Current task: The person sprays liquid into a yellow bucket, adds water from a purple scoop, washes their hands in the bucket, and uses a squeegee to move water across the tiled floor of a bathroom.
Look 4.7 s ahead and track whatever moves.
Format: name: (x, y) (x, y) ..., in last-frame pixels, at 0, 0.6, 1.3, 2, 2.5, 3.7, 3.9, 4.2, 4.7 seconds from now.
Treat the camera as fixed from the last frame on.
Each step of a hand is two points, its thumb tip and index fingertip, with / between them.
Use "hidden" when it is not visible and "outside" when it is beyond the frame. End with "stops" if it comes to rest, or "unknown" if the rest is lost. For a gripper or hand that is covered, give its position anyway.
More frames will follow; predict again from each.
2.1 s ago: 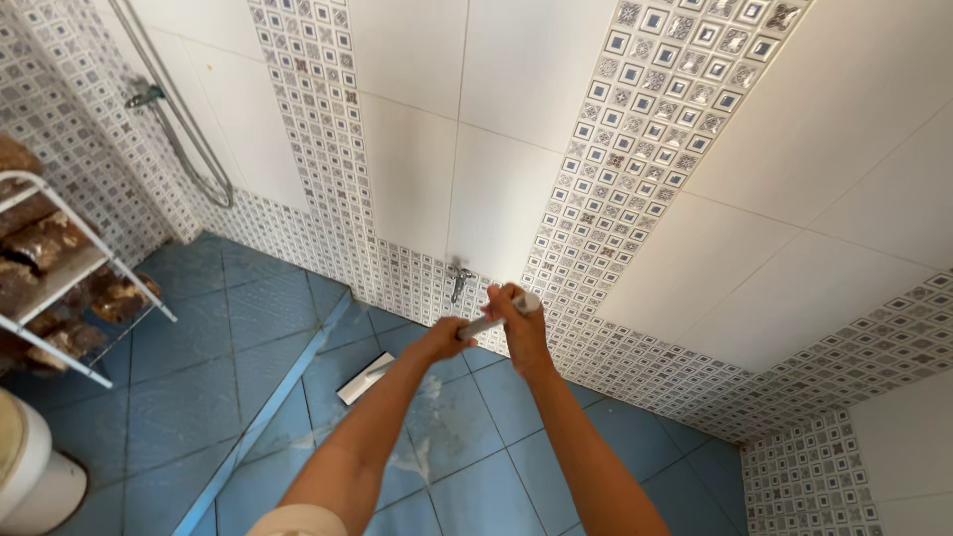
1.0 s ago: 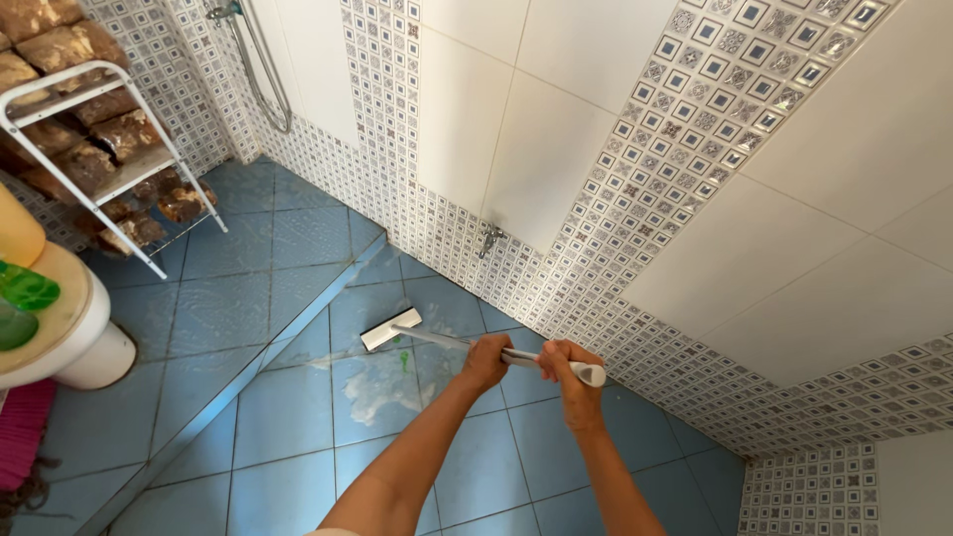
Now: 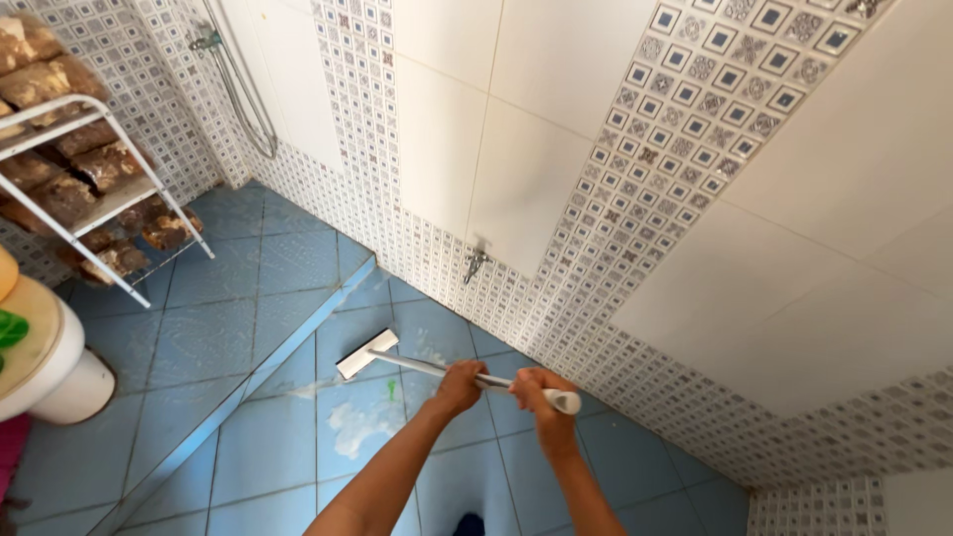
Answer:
white long-handled floor squeegee: (429, 368) (444, 328) (419, 295) (430, 290) (465, 291) (491, 295) (491, 294) (445, 282) (496, 307)
left hand: (479, 377)/(485, 375) (500, 342)/(498, 340) (467, 317)/(458, 314) (480, 310)/(476, 301) (510, 308)/(504, 307) (546, 312)/(536, 306) (542, 313)/(531, 307) (481, 306)/(476, 298) (534, 324)/(535, 321)
right hand: (525, 374)/(525, 401) (537, 302)/(535, 315) (503, 287)/(511, 305) (505, 283)/(503, 296) (564, 266)/(560, 277) (607, 251)/(608, 272) (608, 255)/(612, 280) (524, 277)/(524, 287) (618, 271)/(619, 293)

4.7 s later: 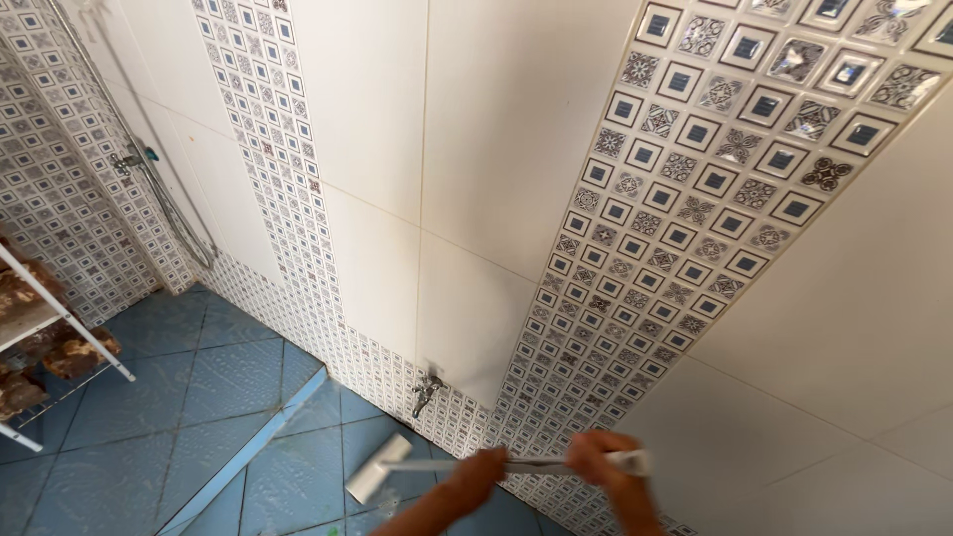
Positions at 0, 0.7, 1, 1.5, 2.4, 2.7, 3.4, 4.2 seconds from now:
white long-handled floor squeegee: (444, 466) (389, 434) (387, 434) (518, 481) (413, 440) (524, 487) (412, 439) (527, 503)
left hand: (496, 472)/(498, 467) (438, 442)/(434, 421) (427, 443)/(436, 425) (589, 487)/(586, 467) (450, 451)/(457, 421) (581, 491)/(590, 469) (453, 456)/(455, 423) (594, 505)/(606, 480)
right hand: (582, 438)/(585, 468) (486, 411)/(488, 435) (475, 427)/(475, 447) (689, 430)/(692, 478) (510, 427)/(510, 447) (681, 431)/(678, 471) (513, 435)/(510, 452) (696, 443)/(697, 487)

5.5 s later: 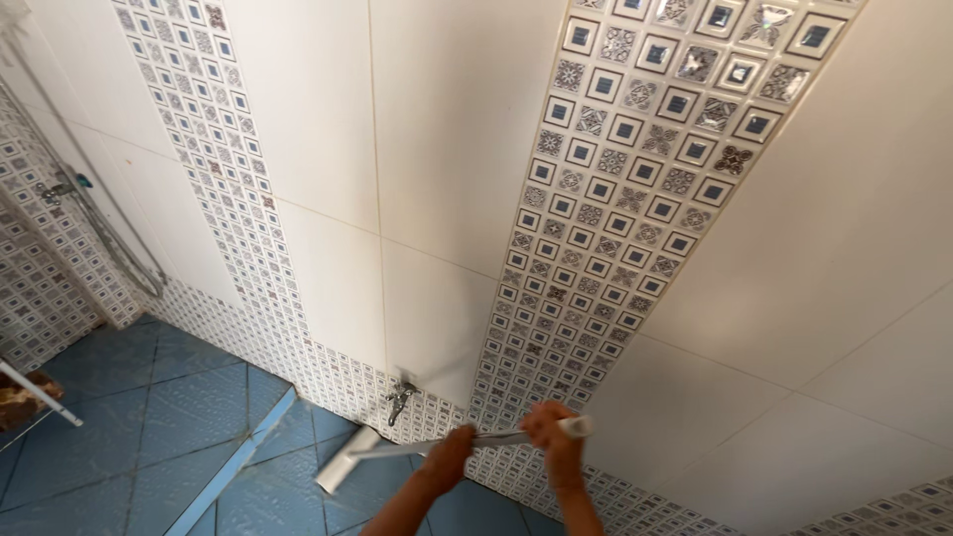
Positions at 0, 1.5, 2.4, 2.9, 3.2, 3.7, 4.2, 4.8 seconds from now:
white long-handled floor squeegee: (420, 447) (392, 483) (323, 489) (447, 530) (403, 516) (291, 506) (405, 530) outside
left hand: (472, 451)/(476, 433) (456, 479)/(459, 458) (384, 499)/(380, 485) (506, 534)/(506, 520) (458, 515)/(462, 497) (347, 531)/(343, 488) (454, 534)/(469, 505) outside/(486, 531)
right hand: (542, 408)/(547, 433) (523, 440)/(531, 471) (440, 469)/(440, 501) (609, 473)/(618, 523) (548, 474)/(551, 513) (393, 497)/(402, 527) (560, 474)/(562, 509) (598, 482)/(610, 530)

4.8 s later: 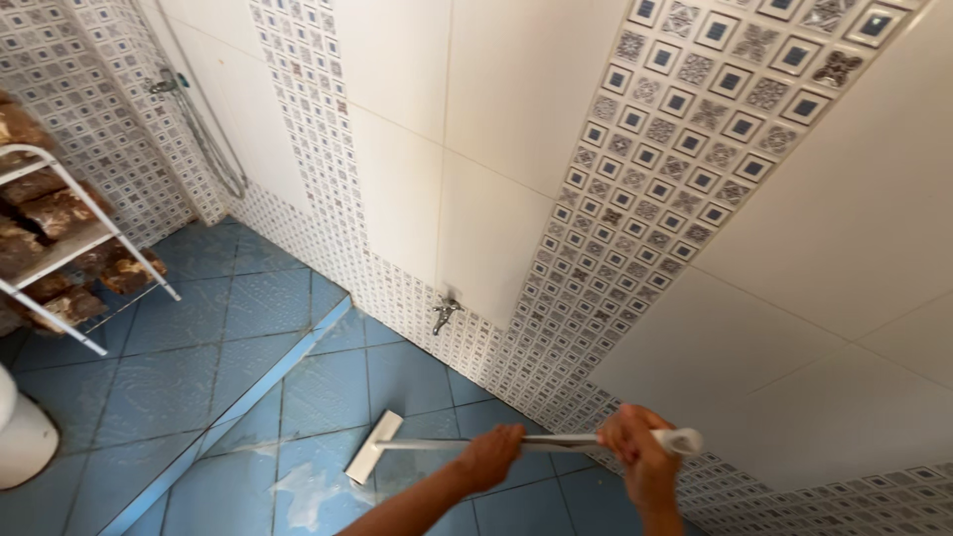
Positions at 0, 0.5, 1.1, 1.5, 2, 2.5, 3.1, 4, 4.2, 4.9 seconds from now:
white long-handled floor squeegee: (456, 445) (326, 423) (416, 458) (384, 464) (296, 438) (523, 497) (381, 479) (428, 526) outside (265, 496)
left hand: (513, 455)/(514, 444) (392, 437)/(381, 422) (492, 467)/(484, 456) (467, 474)/(464, 459) (365, 452)/(359, 437) (493, 483)/(495, 479) (463, 474)/(465, 450) (495, 527)/(501, 515) outside (346, 503)/(350, 464)
right hand: (631, 409)/(636, 452) (441, 412)/(439, 441) (586, 435)/(582, 472) (553, 443)/(551, 485) (406, 438)/(404, 468) (592, 464)/(584, 499) (544, 440)/(540, 477) (623, 504)/outside outside (388, 506)/outside

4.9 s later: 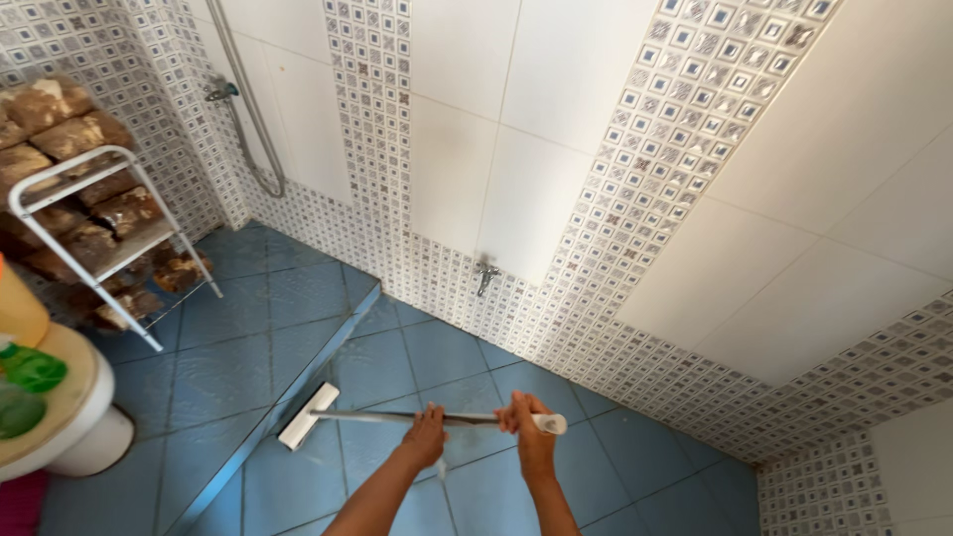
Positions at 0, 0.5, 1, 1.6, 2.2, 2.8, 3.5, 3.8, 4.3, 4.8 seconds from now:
white long-handled floor squeegee: (399, 417) (413, 427) (524, 484) (370, 444) (444, 474) (558, 494) (320, 477) (314, 478) (440, 525) outside
left hand: (450, 429)/(448, 399) (449, 440)/(463, 403) (600, 492)/(592, 477) (417, 463)/(417, 425) (501, 473)/(509, 457) (532, 502)/(536, 486) (378, 480)/(380, 472) (371, 474)/(364, 463) (508, 503)/(497, 491) (501, 507)/(484, 493)
right hand: (518, 394)/(515, 423) (532, 398)/(530, 424) (724, 435)/(725, 481) (481, 428)/(474, 455) (605, 435)/(600, 464) (654, 448)/(655, 482) (440, 472)/(443, 495) (405, 471)/(417, 500) (597, 468)/(603, 503) (590, 483)/(605, 530)

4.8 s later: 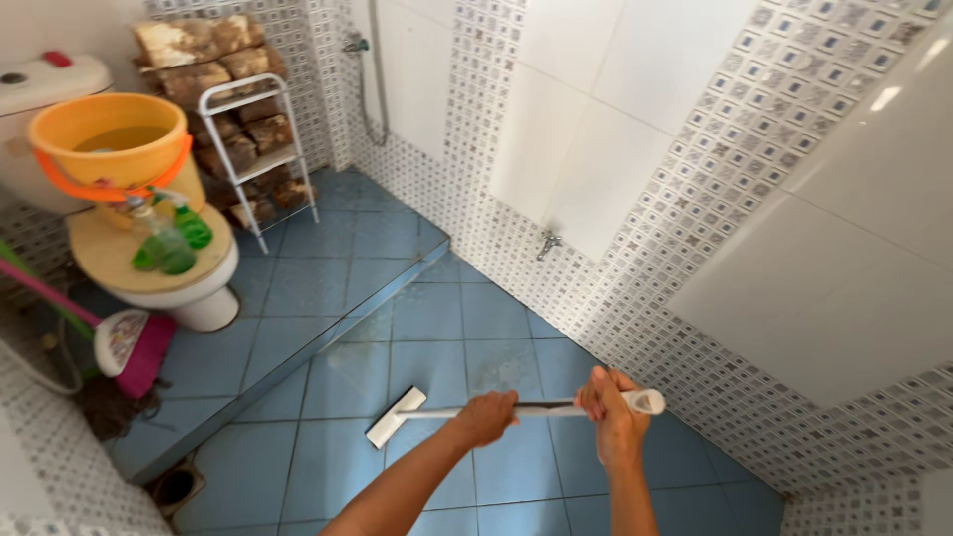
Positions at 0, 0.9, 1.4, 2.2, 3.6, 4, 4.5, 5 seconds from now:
white long-handled floor squeegee: (450, 412) (386, 403) (417, 459) (336, 418) (312, 445) (345, 505) (350, 497) (338, 437)
left hand: (516, 421)/(504, 407) (440, 416)/(446, 400) (500, 473)/(496, 458) (393, 435)/(396, 415) (357, 467)/(359, 450) (443, 520)/(439, 508) outside/(406, 528) (390, 451)/(385, 432)
right hand: (600, 370)/(605, 407) (490, 386)/(485, 409) (577, 433)/(580, 472) (434, 433)/(438, 462) (404, 480)/(406, 508) (532, 495)/(526, 526) outside (427, 463)/(428, 490)

